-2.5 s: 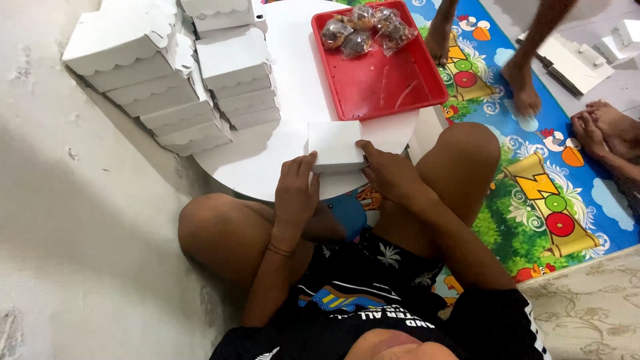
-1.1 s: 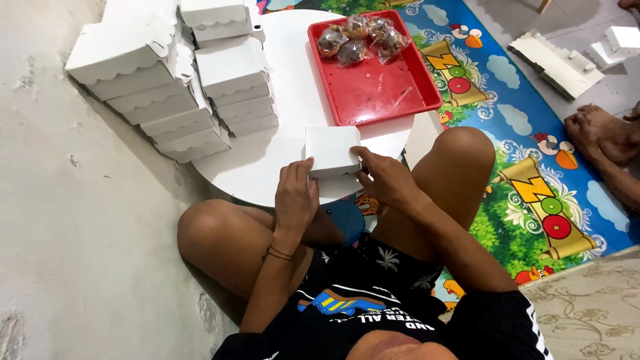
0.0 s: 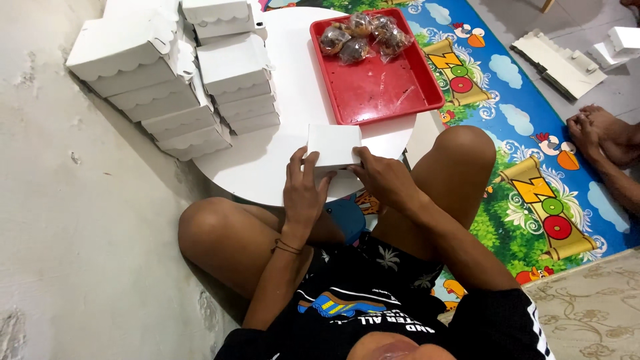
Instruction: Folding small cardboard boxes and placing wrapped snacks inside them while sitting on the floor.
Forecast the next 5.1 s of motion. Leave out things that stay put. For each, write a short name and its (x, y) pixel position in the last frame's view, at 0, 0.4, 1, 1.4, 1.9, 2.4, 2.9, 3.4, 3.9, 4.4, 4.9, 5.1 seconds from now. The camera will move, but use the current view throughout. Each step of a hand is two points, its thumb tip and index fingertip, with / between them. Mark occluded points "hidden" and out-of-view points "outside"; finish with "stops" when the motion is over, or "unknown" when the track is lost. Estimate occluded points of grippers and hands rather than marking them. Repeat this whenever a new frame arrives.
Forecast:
left hand: (331, 175)/(318, 155) (328, 175)/(317, 156) (328, 173)/(316, 153) (321, 174)/(314, 152) (314, 176)/(315, 154) (313, 175)/(314, 154) (314, 174)/(308, 148) (333, 179)/(306, 143) (337, 179)/(305, 142) (337, 180)/(305, 142) (332, 174)/(304, 142) (327, 173)/(305, 143)
right hand: (356, 170)/(355, 152) (358, 172)/(351, 146) (357, 171)/(351, 148) (357, 175)/(350, 154) (358, 173)/(352, 153) (355, 180)/(349, 156) (353, 175)/(346, 149) (343, 174)/(335, 155) (342, 175)/(337, 157) (336, 175)/(332, 154) (341, 173)/(333, 158) (341, 172)/(334, 157)

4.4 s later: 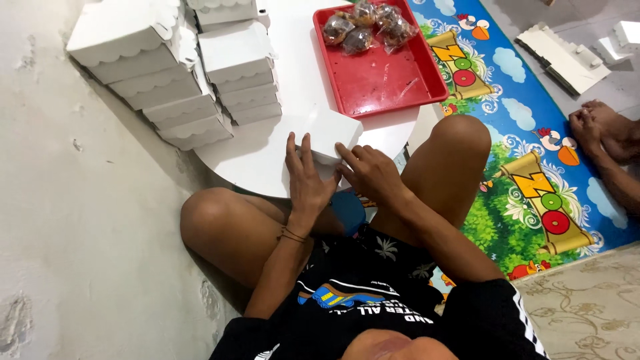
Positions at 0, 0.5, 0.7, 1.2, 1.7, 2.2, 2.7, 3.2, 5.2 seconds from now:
small folded white cardboard box: (333, 137) (331, 134) (330, 134) (327, 135) (320, 143) (313, 147) (316, 148) (315, 162) hidden
left hand: (339, 170)/(308, 131) (335, 165)/(307, 132) (330, 164)/(307, 133) (319, 170)/(308, 137) (310, 177)/(303, 153) (302, 181)/(292, 153) (310, 180)/(297, 153) (284, 191)/(294, 162) (276, 174)/(267, 150)
right hand: (338, 165)/(335, 144) (343, 163)/(336, 148) (343, 163)/(336, 147) (341, 171)/(342, 139) (333, 176)/(337, 139) (326, 178)/(332, 139) (330, 183)/(331, 137) (327, 199)/(330, 174) unknown

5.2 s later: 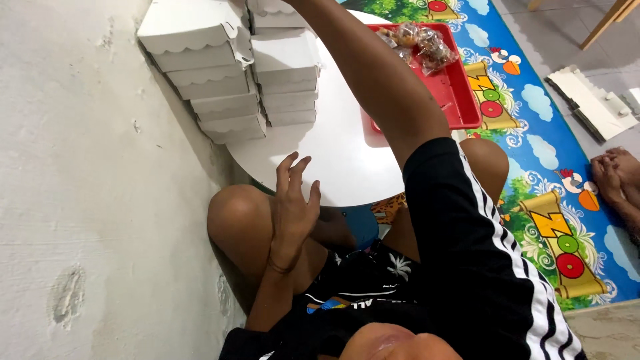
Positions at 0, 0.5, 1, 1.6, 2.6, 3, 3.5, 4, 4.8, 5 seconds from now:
scalloped cardboard box blank: (497, 196) (497, 196) (497, 196) (497, 196) (469, 137) (518, 146) (590, 78) (450, 126) (384, 137) (383, 136)
left hand: (314, 182)/(309, 158) (320, 183)/(313, 160) (324, 187)/(315, 161) (326, 182)/(314, 157) (325, 182)/(314, 157) (325, 184)/(313, 158) (327, 186)/(315, 160) (329, 187)/(318, 160) (392, 210)/(401, 187) (386, 194)/(390, 181)

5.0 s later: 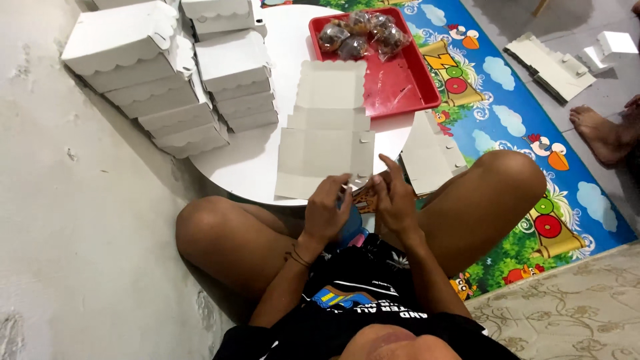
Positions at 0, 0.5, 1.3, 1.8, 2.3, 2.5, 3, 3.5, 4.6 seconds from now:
scalloped cardboard box blank: (326, 135) (320, 130) (318, 125) (315, 124) (304, 112) (299, 113) (311, 110) (311, 111) (270, 154)
left hand: (351, 188)/(353, 175) (338, 186)/(337, 167) (339, 183)/(335, 169) (341, 193)/(341, 179) (333, 188)/(326, 175) (328, 187)/(323, 176) (325, 186)/(321, 180) (320, 188)/(317, 184) (321, 189)/(315, 183)
right hand: (379, 177)/(380, 155) (364, 174)/(378, 150) (370, 111)/(382, 100) (353, 170)/(358, 157) (335, 181)/(337, 165) (331, 183)/(332, 172) (329, 188)/(329, 180) (324, 189)/(326, 182) (325, 195)/(324, 187)

